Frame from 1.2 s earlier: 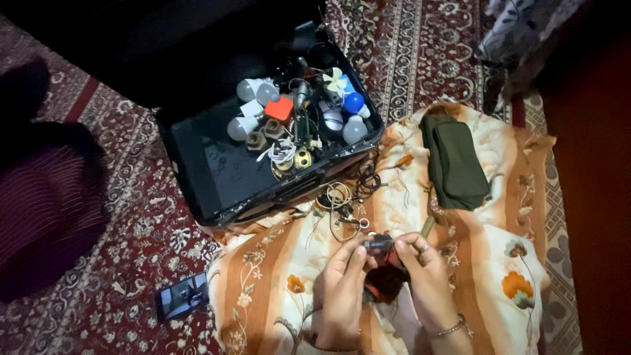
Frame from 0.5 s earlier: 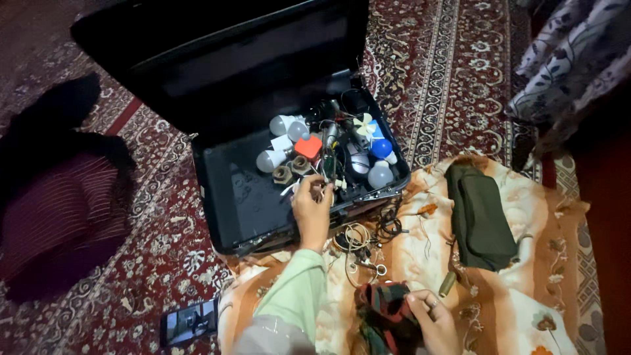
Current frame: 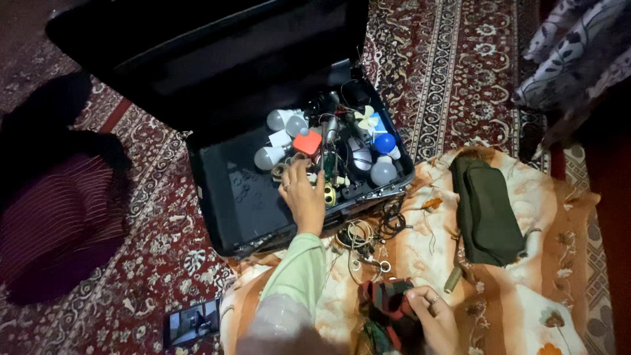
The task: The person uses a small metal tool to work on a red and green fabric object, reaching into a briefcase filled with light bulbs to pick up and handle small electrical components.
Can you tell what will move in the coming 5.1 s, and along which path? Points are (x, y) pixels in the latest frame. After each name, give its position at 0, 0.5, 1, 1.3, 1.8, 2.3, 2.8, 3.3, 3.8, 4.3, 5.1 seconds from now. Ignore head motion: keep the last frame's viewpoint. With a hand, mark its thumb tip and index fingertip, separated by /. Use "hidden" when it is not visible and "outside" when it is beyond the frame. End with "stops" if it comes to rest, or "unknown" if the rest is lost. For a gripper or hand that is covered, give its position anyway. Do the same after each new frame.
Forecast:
red and green fabric piece: (388, 312) (390, 308) (390, 318) (390, 315) (394, 314) (390, 319) (402, 325) (404, 341) (411, 336) (403, 325) (407, 340)
tiny metal part: hidden hidden hidden hidden hidden (374, 267) (372, 282) (399, 297) (387, 312) hidden hidden
left hand: (323, 173)/(308, 161) (340, 208)/(334, 187) (370, 275)/(372, 261) (380, 263)/(383, 250) (383, 248)/(384, 239) (374, 266)/(373, 265) (370, 275)/(374, 274) (392, 301)/(398, 294) (386, 313)/(391, 305) (409, 350)/(414, 342) outside/(396, 342)
right hand: (413, 296)/(408, 298) (411, 321)/(416, 290) (403, 320)/(397, 319) (400, 320)/(395, 317) (401, 320)/(395, 318) (404, 315)/(396, 310) (438, 305)/(425, 299) (425, 322)/(415, 302) (422, 334)/(419, 311) (420, 329)/(414, 315) outside/(447, 309)

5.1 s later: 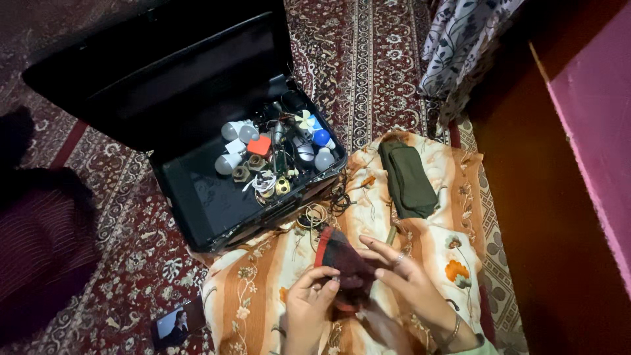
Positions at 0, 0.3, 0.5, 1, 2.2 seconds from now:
red and green fabric piece: (342, 266) (347, 270) (345, 260) (341, 260) (373, 279)
left hand: (336, 284)/(337, 272) (329, 269)/(331, 259) (333, 267)/(335, 257) (329, 257)/(331, 250) (350, 264)/(348, 254)
right hand: (377, 273)/(365, 239) (371, 276)/(371, 264) (377, 269)/(374, 243) (363, 278)/(374, 273) (369, 282)/(367, 254)

